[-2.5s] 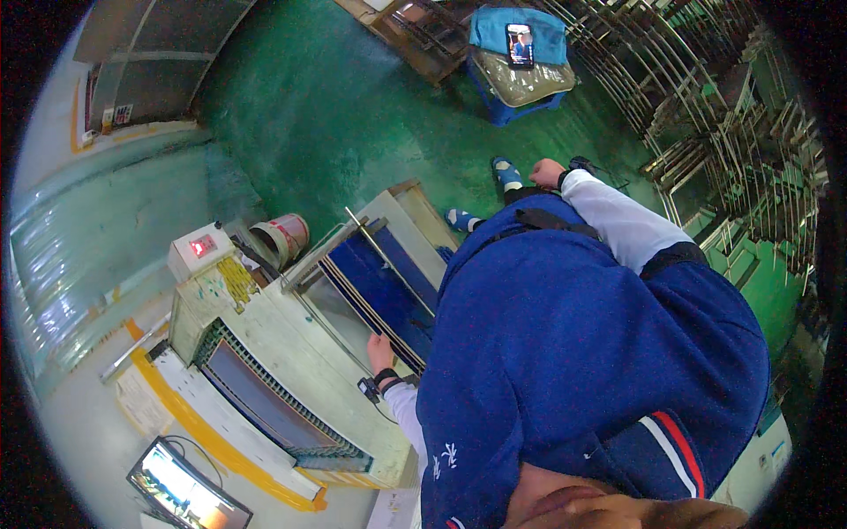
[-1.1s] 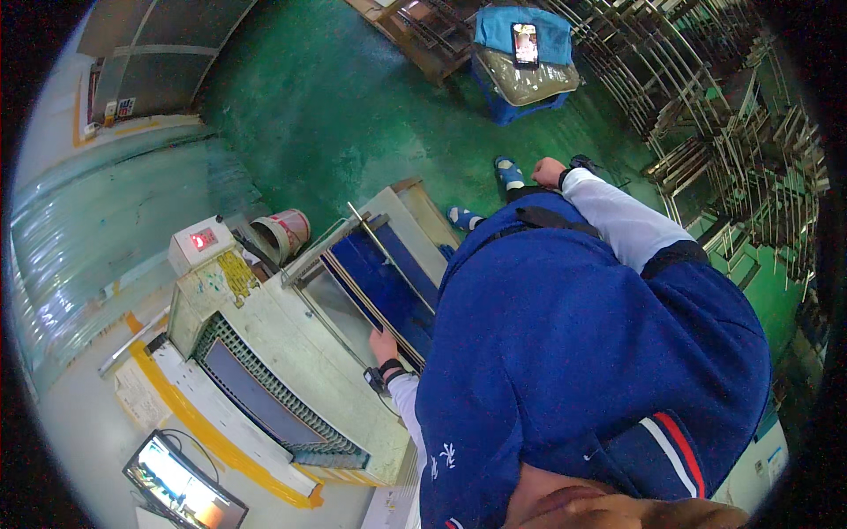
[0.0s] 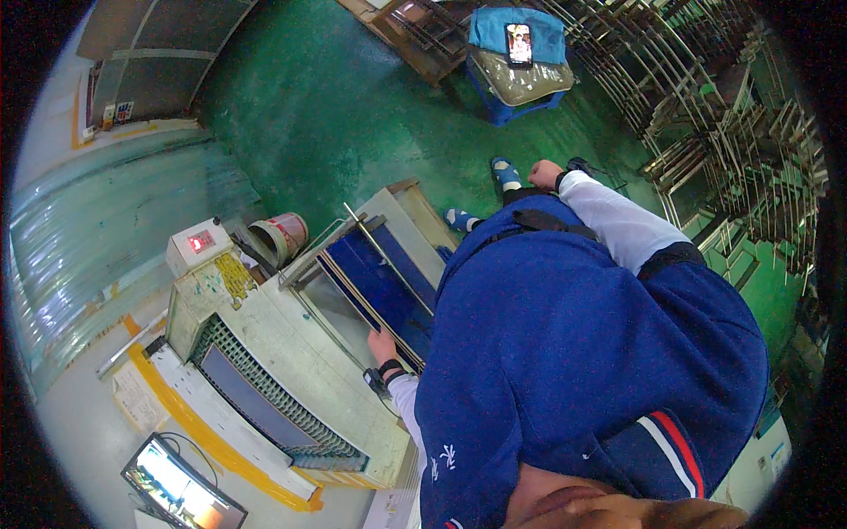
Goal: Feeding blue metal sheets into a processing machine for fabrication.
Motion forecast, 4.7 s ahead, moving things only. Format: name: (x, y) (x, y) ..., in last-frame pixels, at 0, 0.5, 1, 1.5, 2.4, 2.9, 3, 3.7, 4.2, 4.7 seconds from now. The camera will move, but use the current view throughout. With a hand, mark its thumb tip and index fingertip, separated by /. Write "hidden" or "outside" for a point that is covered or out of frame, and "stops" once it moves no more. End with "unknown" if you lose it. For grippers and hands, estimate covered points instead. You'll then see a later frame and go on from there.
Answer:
blue metal sheet: (369, 311) (369, 310) (364, 317) (329, 370) (279, 385) (278, 391) (278, 399) (264, 402) (267, 391) (264, 397)
left hand: (384, 324)/(383, 325) (384, 323)/(383, 322) (383, 332)/(383, 338) (331, 426)/(322, 433) (318, 429)/(314, 423) (334, 418)/(334, 410) (336, 417)/(334, 410) (306, 399)/(302, 383) (297, 398)/(292, 385) (295, 400)/(290, 387)
right hand: (531, 180)/(534, 178) (534, 183)/(537, 181) (530, 182)/(534, 182) (513, 180)/(519, 181) (516, 175)/(522, 180) (517, 170)/(523, 168) (514, 168)/(520, 167) (529, 173)/(532, 171) (514, 187)/(517, 186) (520, 192)/(524, 193)

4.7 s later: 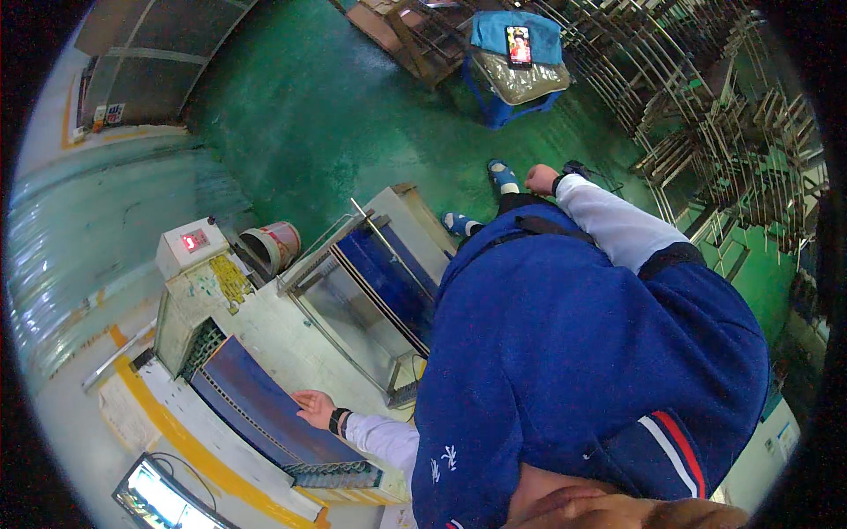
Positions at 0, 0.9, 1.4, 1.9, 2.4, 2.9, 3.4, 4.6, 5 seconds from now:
left hand: (298, 413)/(292, 400) (294, 415)/(291, 399) (302, 399)/(303, 383) (390, 326)/(396, 325) (392, 327)/(399, 325) (392, 326)/(398, 325) (395, 325)/(398, 332) (402, 328)/(400, 331) (402, 326)/(403, 331)

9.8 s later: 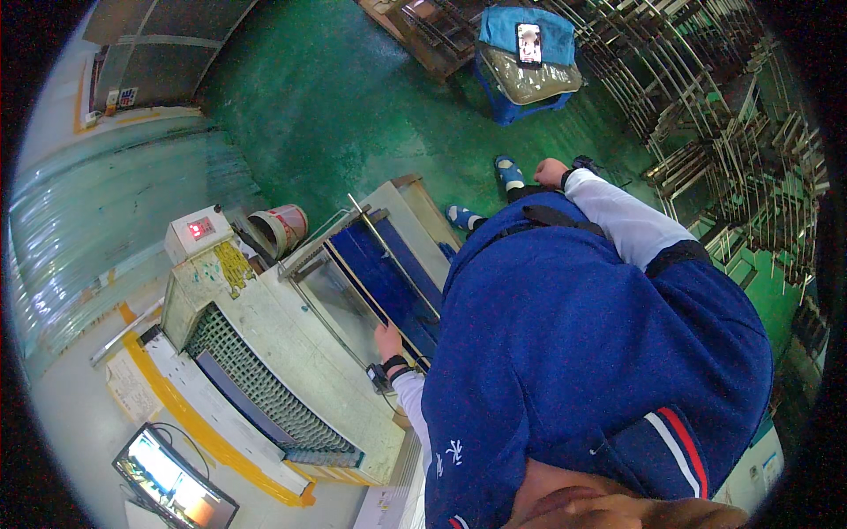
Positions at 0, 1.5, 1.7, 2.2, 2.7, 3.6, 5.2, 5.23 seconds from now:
blue metal sheet: (375, 305) (374, 306) (374, 306) (357, 329) (274, 424) (264, 411) (239, 395) (241, 398)
left hand: (391, 317)/(394, 323) (391, 317)/(391, 317) (389, 316)/(392, 318) (365, 354)/(361, 367) (297, 475)/(297, 464) (294, 423)/(289, 414) (280, 398)/(276, 409) (280, 400)/(277, 412)
right hand: (537, 179)/(539, 178) (538, 179)/(540, 179) (538, 179)/(541, 178) (531, 177)/(534, 177) (511, 173)/(518, 173) (516, 167)/(519, 169) (533, 180)/(536, 179) (531, 181)/(533, 179)

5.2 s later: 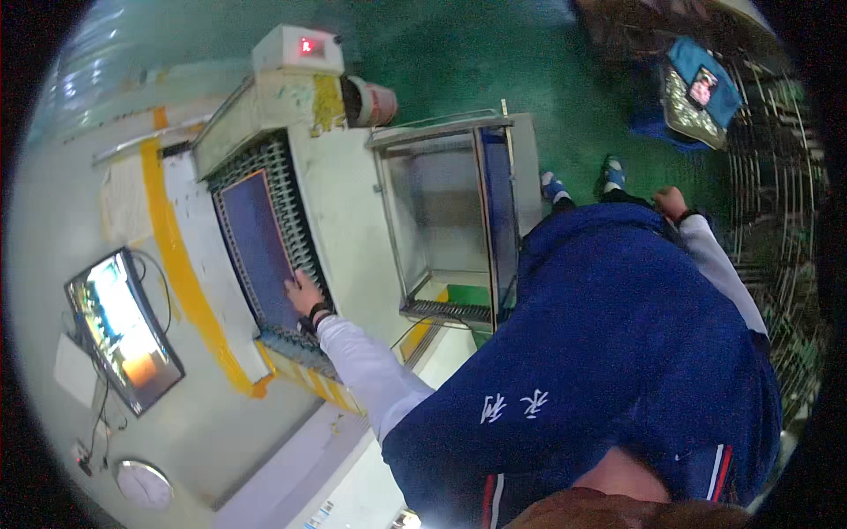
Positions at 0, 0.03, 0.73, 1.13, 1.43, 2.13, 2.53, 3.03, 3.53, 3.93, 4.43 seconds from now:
blue metal sheet: (261, 251) (263, 256) (294, 256) stops
blue metal sheet: (494, 225) (494, 225) (494, 225) (490, 208) (491, 209) (495, 210) (493, 210) (496, 208) (501, 206) (483, 217) (454, 237)
left hand: (303, 273)/(290, 284) (302, 276)/(289, 287) (508, 245)/(500, 242) (496, 242)/(483, 256) (498, 239)/(485, 254) (500, 241)/(488, 248) (496, 240)/(484, 251) (500, 241)/(486, 256) (502, 241)/(488, 256) (483, 245)/(467, 256) (417, 298)/(402, 302)

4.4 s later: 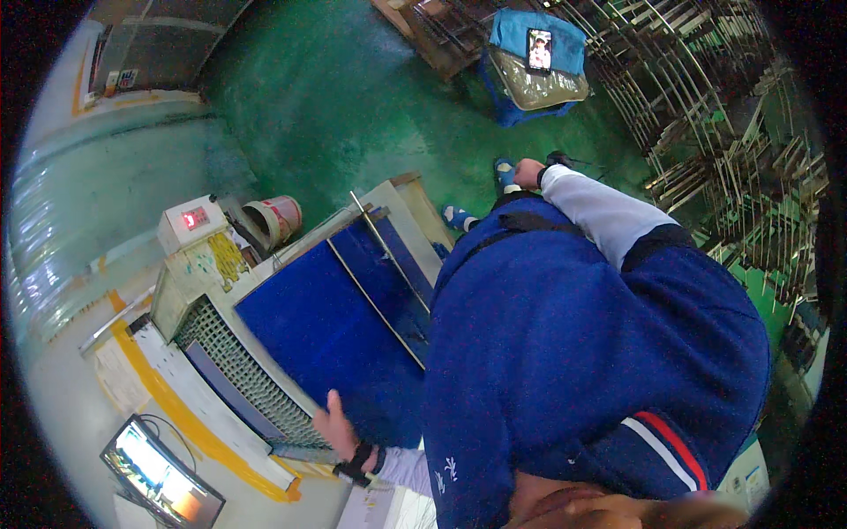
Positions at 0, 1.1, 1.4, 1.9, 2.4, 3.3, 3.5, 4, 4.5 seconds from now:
blue metal sheet: (333, 344) (280, 416) (280, 399) (266, 402) (256, 398) (248, 396) stops
left hand: (333, 394)/(332, 398) (319, 448)/(309, 450) (317, 419)/(313, 425) (297, 421)/(292, 409) (285, 391)/(278, 375) (351, 328)/(355, 322) (404, 324)/(398, 321) (401, 313)/(397, 322) (401, 312)/(390, 319)
right hand: (517, 182)/(522, 183) (510, 181)/(519, 179) (529, 165)/(533, 166) (530, 174)/(532, 174) (536, 169)/(540, 173) (529, 189)/(533, 190) (529, 192)/(532, 190) (535, 189)/(536, 189) (548, 184)/(550, 185)

